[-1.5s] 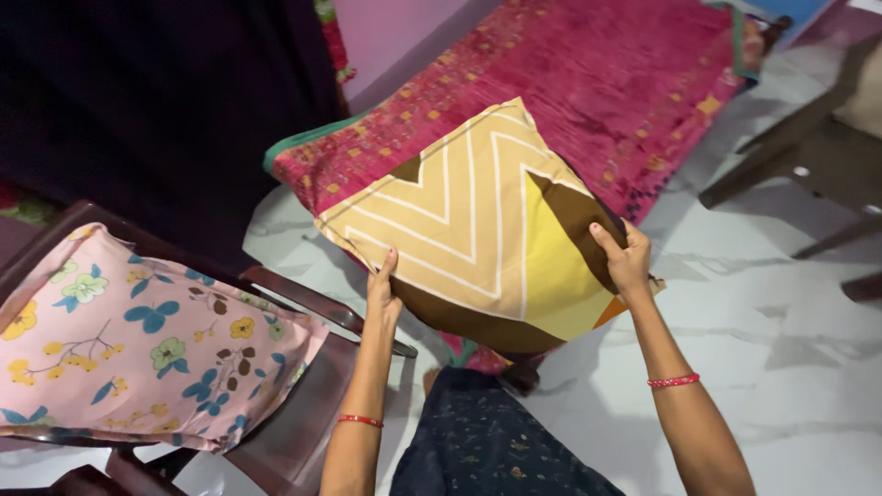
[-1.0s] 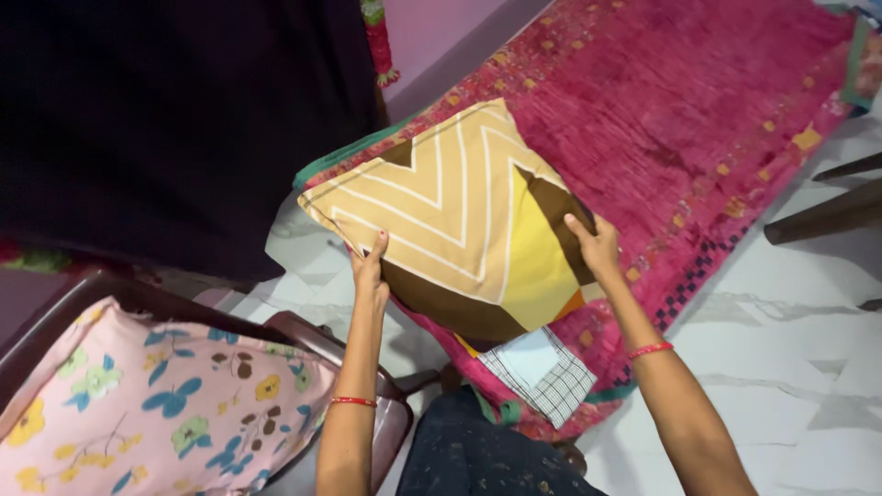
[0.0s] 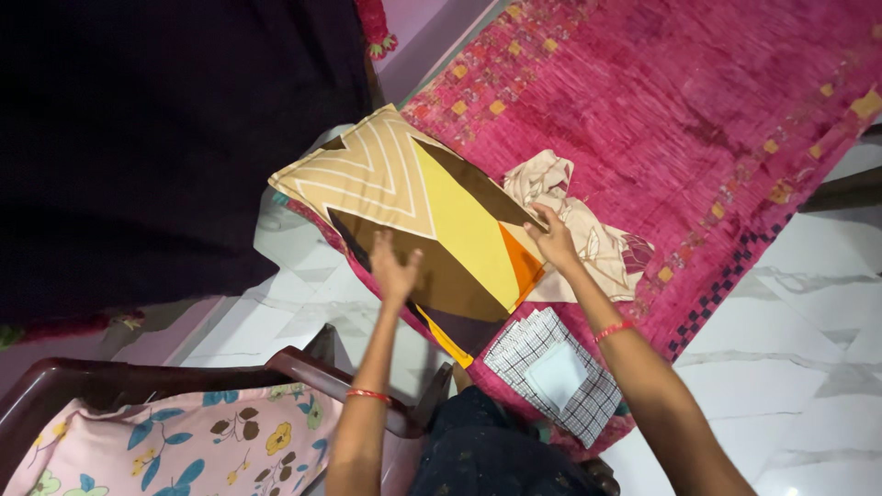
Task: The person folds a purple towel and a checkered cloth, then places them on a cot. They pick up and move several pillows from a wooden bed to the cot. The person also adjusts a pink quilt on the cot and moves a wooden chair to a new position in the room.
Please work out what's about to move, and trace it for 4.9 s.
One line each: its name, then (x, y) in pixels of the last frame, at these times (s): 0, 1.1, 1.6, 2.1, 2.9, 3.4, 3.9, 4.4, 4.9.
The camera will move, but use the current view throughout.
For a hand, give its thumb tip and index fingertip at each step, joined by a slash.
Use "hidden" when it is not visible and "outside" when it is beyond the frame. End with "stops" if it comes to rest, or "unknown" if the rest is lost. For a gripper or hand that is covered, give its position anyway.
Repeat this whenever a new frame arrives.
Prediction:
yellow and brown geometric pillow: (413, 231) (438, 208) stops
beige floral pillowcase: (579, 237) (585, 240) (578, 226) (618, 220) (832, 392) (871, 428) (840, 436) (627, 286) (566, 292)
left hand: (419, 252)/(386, 228) (522, 329)/(504, 292) (510, 296)/(498, 268) (595, 269)/(591, 232) (624, 325)/(627, 312) (614, 263)/(625, 246) (533, 326)/(545, 323) (513, 132)/(519, 128) (429, 278)/(411, 288)
right hand: (525, 226)/(534, 204) (622, 291)/(627, 285) (581, 223)/(598, 211) (653, 268)/(651, 261) outside outside outside (866, 320)/(862, 309) (684, 376)/(695, 386)

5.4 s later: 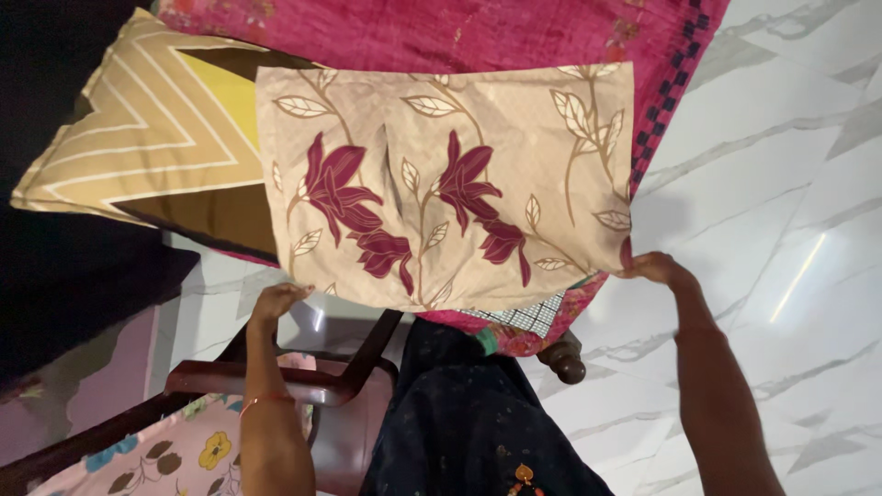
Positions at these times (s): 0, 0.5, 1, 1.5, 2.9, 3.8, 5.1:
beige floral pillowcase: (448, 186) (458, 188) (461, 197) (457, 203) (448, 140) (397, 191) (466, 208)
left hand: (310, 285)/(305, 291) (317, 263)/(307, 261) (280, 293)/(284, 286) (287, 311)/(291, 308) (270, 182)/(273, 189) (520, 295)/(508, 267) (427, 243)/(394, 228)
right hand: (615, 276)/(620, 270) (641, 266)/(640, 275) (680, 262)/(671, 265) (671, 291)/(672, 262) (643, 156)/(630, 154) (456, 254)/(457, 241) (494, 225)/(507, 222)

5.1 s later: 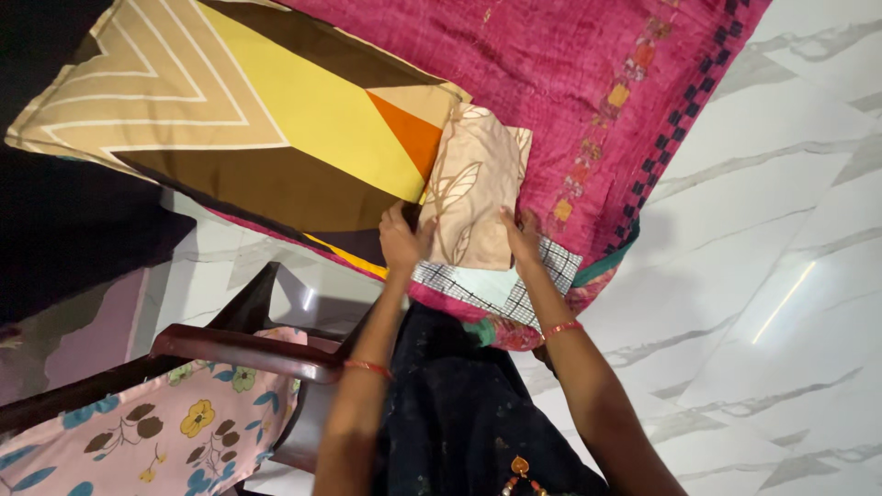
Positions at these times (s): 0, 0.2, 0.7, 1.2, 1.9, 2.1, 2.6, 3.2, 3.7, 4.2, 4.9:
beige floral pillowcase: (475, 190) (473, 187) (491, 254) (488, 251) (488, 251) (488, 251) (488, 251) (488, 251) hidden hidden hidden
left hand: (435, 221)/(402, 203) (448, 212)/(416, 201) (506, 313)/(496, 305) (473, 292)/(470, 231) (455, 306)/(411, 253) (444, 373)/(365, 354) outside outside outside outside outside
right hand: (504, 209)/(515, 208) (496, 203)/(504, 195) (524, 224)/(541, 194) (495, 281)/(515, 248) (542, 299)/(581, 250) (542, 340)/(583, 284) outside outside outside outside outside

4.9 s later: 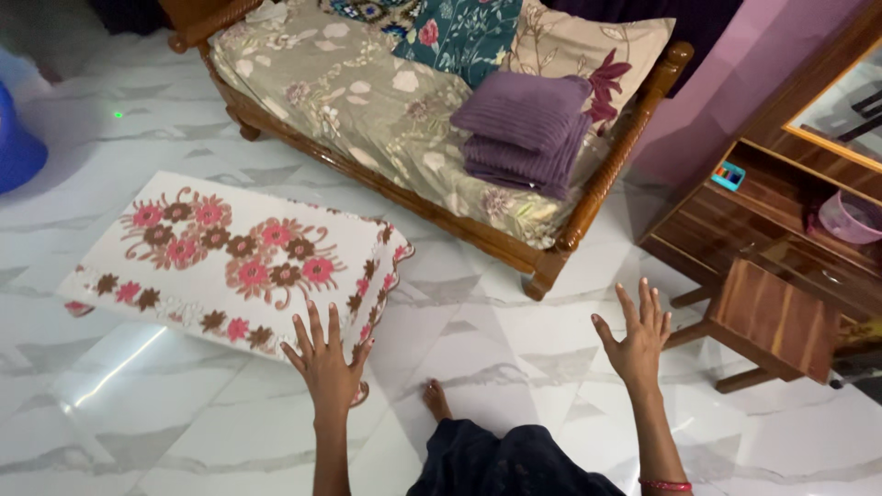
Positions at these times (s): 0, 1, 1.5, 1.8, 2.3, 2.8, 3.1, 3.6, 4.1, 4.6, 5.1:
beige pillow with maroon flowers: (586, 55) (586, 55) (586, 55) (586, 55) (586, 55) (586, 55) (578, 70) (566, 75) (585, 30) outside (639, 111)
left hand: (372, 340)/(331, 306) (385, 147)/(358, 117) (444, 84)/(426, 51) (476, 76)/(467, 44) (505, 33)/(502, 3) (511, 34)/(504, 12) (501, 50)/(491, 29) (499, 50)/(489, 27) (487, 57)/(476, 38) (532, 55)/(530, 54) (560, 90)/(569, 105)
right hand: (592, 318)/(618, 287) (555, 142)/(571, 115) (572, 85)/(587, 59) (573, 80)/(588, 60) (567, 58)/(576, 43) (589, 61)/(609, 32) (587, 65)/(610, 35) (569, 76)/(585, 74) (585, 16)/(600, 16) outside (676, 76)/(698, 73)

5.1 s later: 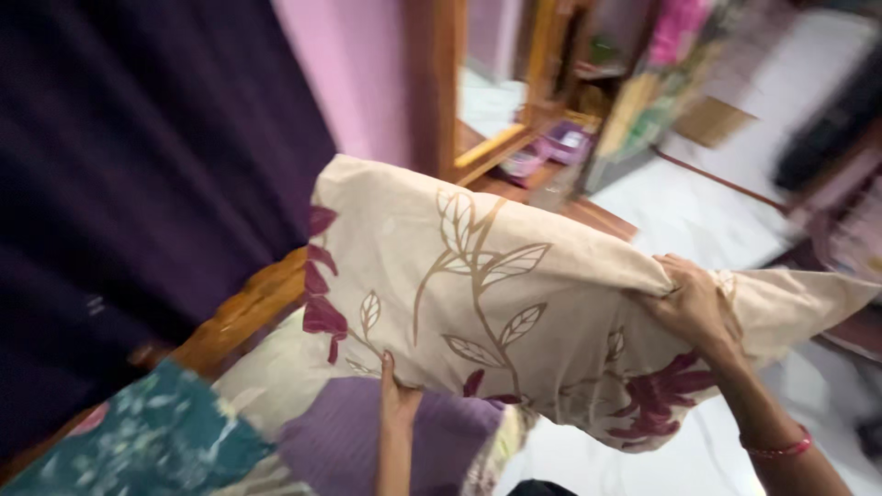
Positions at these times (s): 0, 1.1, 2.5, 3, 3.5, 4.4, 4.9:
beige pillow with maroon flowers: (544, 306) outside outside outside outside outside outside
left hand: (385, 354)/(396, 343) (809, 335)/(812, 341) outside outside outside outside outside
right hand: (628, 288)/(632, 265) outside unknown

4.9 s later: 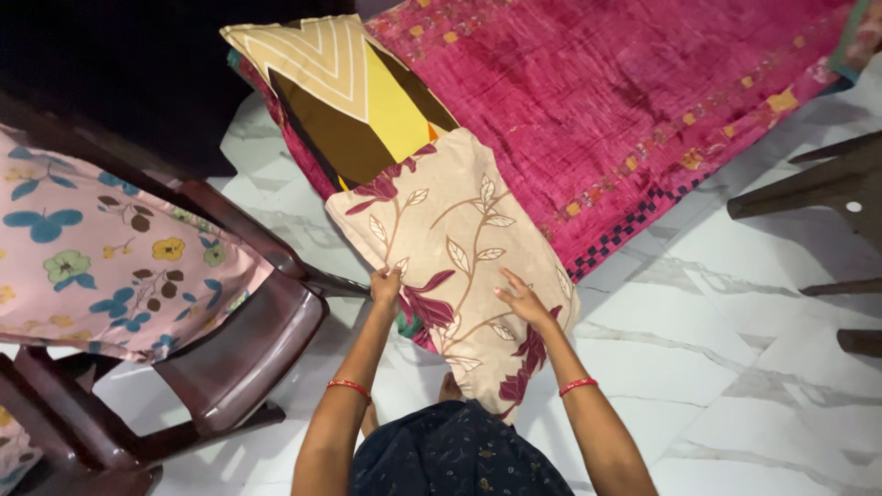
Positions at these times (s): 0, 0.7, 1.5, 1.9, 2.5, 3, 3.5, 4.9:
left hand: (400, 262)/(386, 263) (326, 223)/(330, 219) (356, 211)/(340, 217) (379, 226)/(360, 196) (484, 288)/(491, 239) (706, 415)/(727, 363) (797, 356)/(808, 297) outside
right hand: (493, 289)/(499, 265) (458, 295)/(466, 287) (429, 277)/(420, 276) (456, 261)/(457, 256) (525, 313)/(556, 294) (743, 471)/(784, 461) (875, 407)/outside outside

